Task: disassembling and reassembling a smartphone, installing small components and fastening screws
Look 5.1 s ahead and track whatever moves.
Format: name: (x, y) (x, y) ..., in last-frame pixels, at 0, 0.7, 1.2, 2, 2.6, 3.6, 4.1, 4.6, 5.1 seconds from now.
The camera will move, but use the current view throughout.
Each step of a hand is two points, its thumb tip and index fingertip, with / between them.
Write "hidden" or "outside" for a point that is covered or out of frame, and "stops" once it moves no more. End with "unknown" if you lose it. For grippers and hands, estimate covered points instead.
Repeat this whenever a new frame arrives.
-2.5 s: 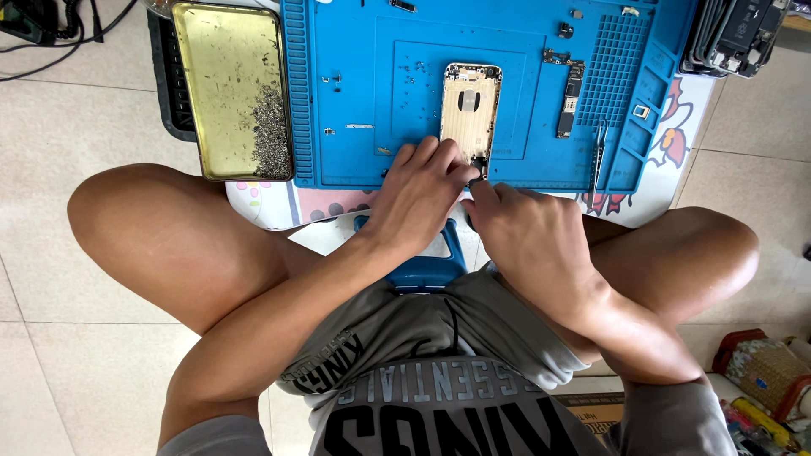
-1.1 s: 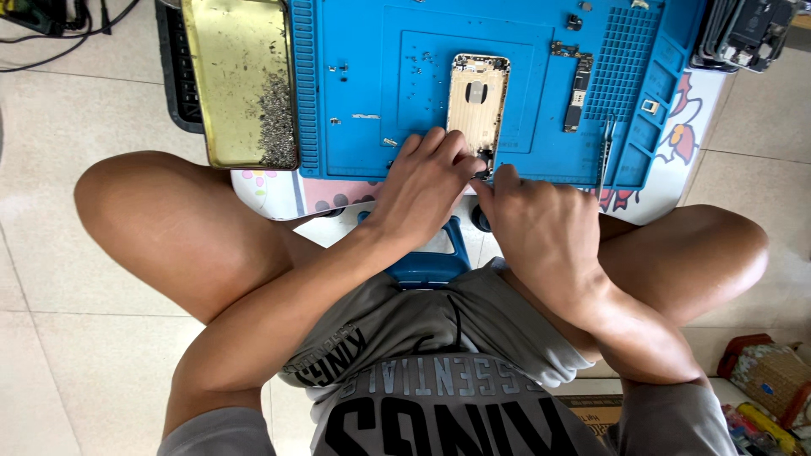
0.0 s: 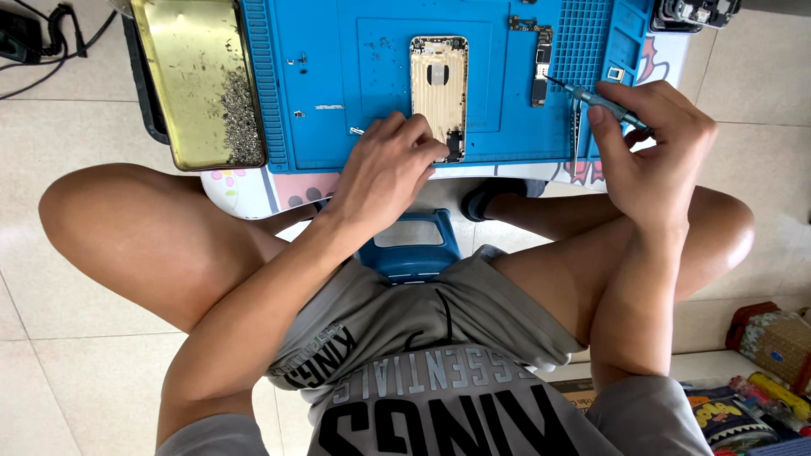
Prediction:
gold smartphone rear housing: (438, 99) (440, 102) (446, 37) stops
gold tin tray of screws: (203, 80) (203, 80) (203, 80) (201, 83) (195, 73) (491, 126) (458, 146) (456, 150) (447, 135)
teal precision screwdriver: (601, 103) (557, 142) (562, 129) (591, 84) (581, 92) (586, 118) (546, 133) (550, 146) (578, 92)
left hand: (429, 167)/(441, 152) (428, 169)/(436, 162) (424, 147)/(426, 142) (153, 80)/(155, 110) (132, 71)/(149, 82) (529, 139)/(495, 72) (492, 167)/(446, 98) (488, 161)/(445, 104) (473, 151)/(431, 92)
right hand: (599, 105)/(599, 89) (549, 146)/(549, 130) (560, 129)/(559, 118) (576, 92)/(564, 86) (558, 102)/(550, 96) (553, 110)/(554, 140) (519, 127)/(519, 148) (516, 139)/(517, 157) (584, 104)/(600, 100)

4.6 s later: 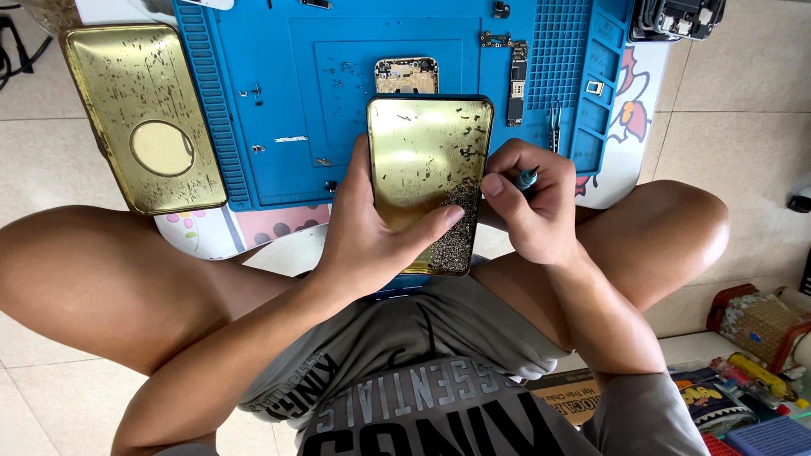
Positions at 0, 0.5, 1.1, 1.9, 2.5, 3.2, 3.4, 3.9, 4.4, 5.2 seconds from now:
gold tin tray of screws: (427, 184) (416, 173) (416, 174) (419, 177) (421, 178) (166, 133) (126, 141) (144, 122) (139, 129) (145, 131)
teal precision screwdriver: (525, 180) (551, 131) (530, 237) (501, 228) (501, 229) (566, 184) (559, 183) (568, 168) (566, 164) (525, 161)
left hand: (457, 209)/(411, 143) (443, 197)/(395, 131) (443, 194)/(398, 131) (444, 196)/(399, 137) (444, 198)/(399, 141) (95, 110)/(92, 95) (55, 121)/(52, 108) (79, 103)/(65, 78) (86, 90)/(57, 73) (446, 212)/(448, 170)
right hand: (489, 174)/(491, 189) (558, 142)/(574, 140) (516, 244)/(519, 240) (481, 238)/(487, 219) (482, 241)/(486, 222) (601, 183)/(570, 180) (594, 184)/(565, 177) (603, 167)/(573, 163) (598, 161)/(568, 160) (557, 160)/(529, 154)

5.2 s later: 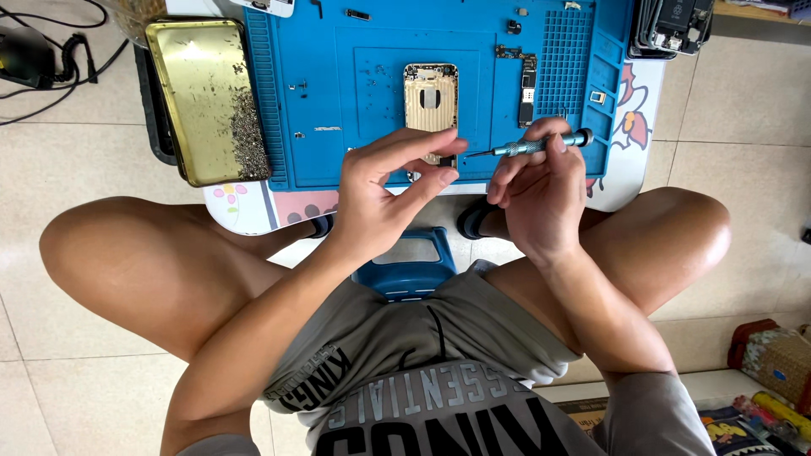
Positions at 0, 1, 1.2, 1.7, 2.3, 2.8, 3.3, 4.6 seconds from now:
teal precision screwdriver: (530, 146) (514, 151) (523, 149) (537, 174) (534, 170) (531, 172) stops
left hand: (459, 175)/(462, 134) (458, 162)/(464, 155) (455, 159)/(461, 154) (455, 163)/(459, 167) (454, 164)/(459, 167) (458, 166)/(461, 174) (455, 170)/(462, 175) (459, 174)/(466, 168)
right hand: (558, 144)/(533, 139) (538, 146)/(513, 144) (550, 144)/(524, 142) (554, 171)/(528, 169) (549, 166)/(523, 166) (532, 163)/(520, 165) (505, 170)/(515, 168) (516, 172)/(520, 163)

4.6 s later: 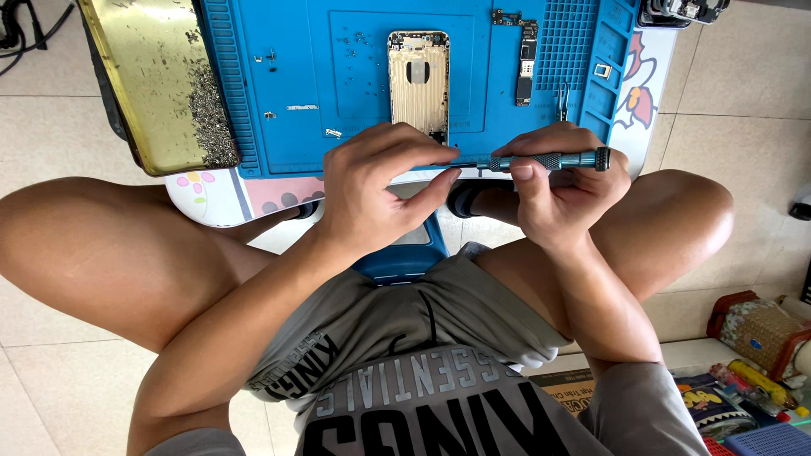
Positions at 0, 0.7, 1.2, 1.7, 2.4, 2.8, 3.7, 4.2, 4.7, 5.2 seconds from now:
gold smartphone rear housing: (419, 94) (419, 94) (419, 94) (417, 100) (412, 104) (412, 103) (410, 105) stops
teal precision screwdriver: (530, 162) (547, 128) (546, 134) (496, 160) (458, 166) (456, 166) (439, 169) (410, 175) (416, 175) hidden
left hand: (453, 164)/(461, 159) (437, 150)/(450, 149) (417, 181)/(417, 145) (409, 175)/(408, 154) (405, 173)/(408, 161) (406, 174)/(408, 160) (405, 173)/(408, 162) (406, 169)/(402, 161) (402, 171)/(393, 165) (398, 163)/(390, 165)
right hand: (517, 163)/(521, 150) (572, 107)/(538, 122) (543, 123)/(642, 69) (469, 168)/(519, 158) (429, 171)/(465, 159) (427, 170)/(460, 156) (429, 180)/(443, 163) (408, 178)/(431, 184) (418, 185)/(455, 191) (415, 188)/(435, 173)

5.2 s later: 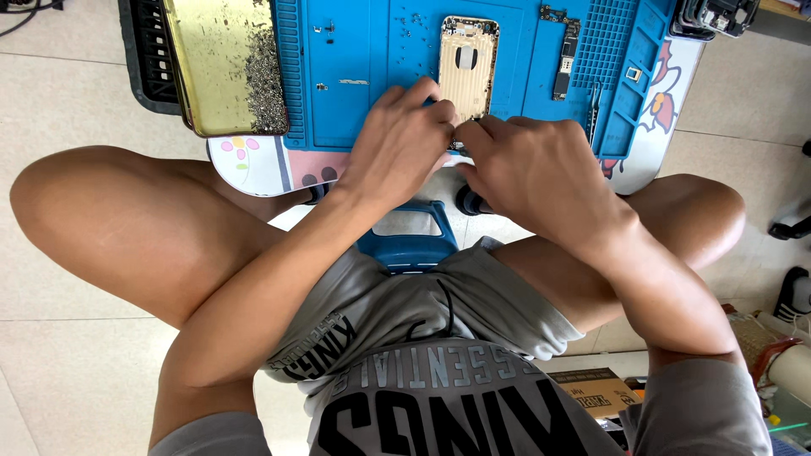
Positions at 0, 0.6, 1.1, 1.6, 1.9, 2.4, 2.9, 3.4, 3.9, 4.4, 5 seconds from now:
left hand: (442, 144)/(434, 145) (433, 136)/(429, 147) (427, 140)/(431, 150) (425, 145)/(433, 146) (427, 144)/(436, 145) (429, 142)/(435, 139) (438, 151)/(435, 139) (435, 151)/(433, 143) (427, 140)/(429, 146) (435, 146)/(430, 147) (438, 148)/(432, 144)
right hand: (463, 168)/(488, 152) (464, 163)/(495, 164) (459, 160)/(508, 179) (453, 157)/(496, 173) (504, 149)/(490, 155) (506, 151)/(488, 151) (474, 170)/(499, 154) (466, 164)/(496, 160) (503, 156)/(492, 165) (507, 160)/(480, 161) (452, 148)/(492, 161)

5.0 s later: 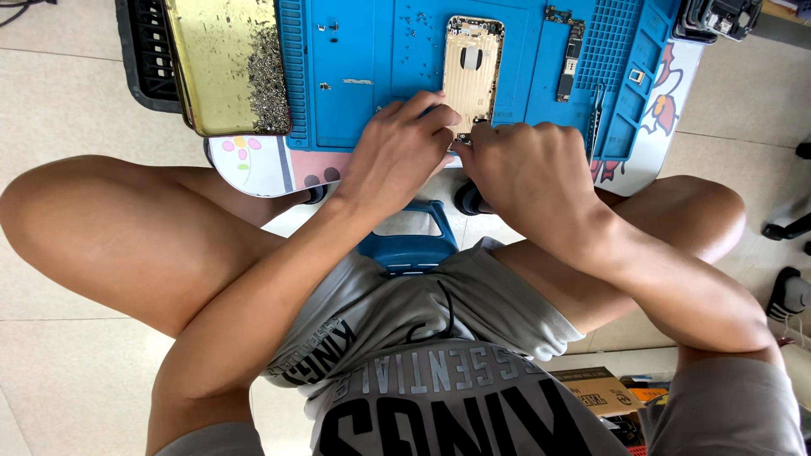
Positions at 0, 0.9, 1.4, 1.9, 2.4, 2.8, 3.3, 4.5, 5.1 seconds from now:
gold smartphone rear housing: (470, 82) (468, 82) (467, 82) (468, 84) (482, 86) (493, 78) stops
teal precision screwdriver: hidden (566, 121) (607, 103) (592, 101) (538, 110) (571, 98) (560, 85) (480, 98) (477, 101)
left hand: (443, 148)/(437, 144) (453, 153)/(444, 140) (453, 151)/(448, 140) (449, 156)/(459, 139) (471, 154)/(473, 141) (470, 144)/(475, 139) (489, 190)/(497, 193) (484, 179)/(483, 180) (476, 186)/(476, 185)
right hand: (457, 148)/(498, 162) (562, 112)/(567, 113) (618, 91)/(608, 98) (575, 97)/(558, 91) (512, 105)/(517, 97) (560, 87)/(541, 80) (595, 89)/(559, 74) (466, 99)/(470, 86) (462, 99)/(466, 86)

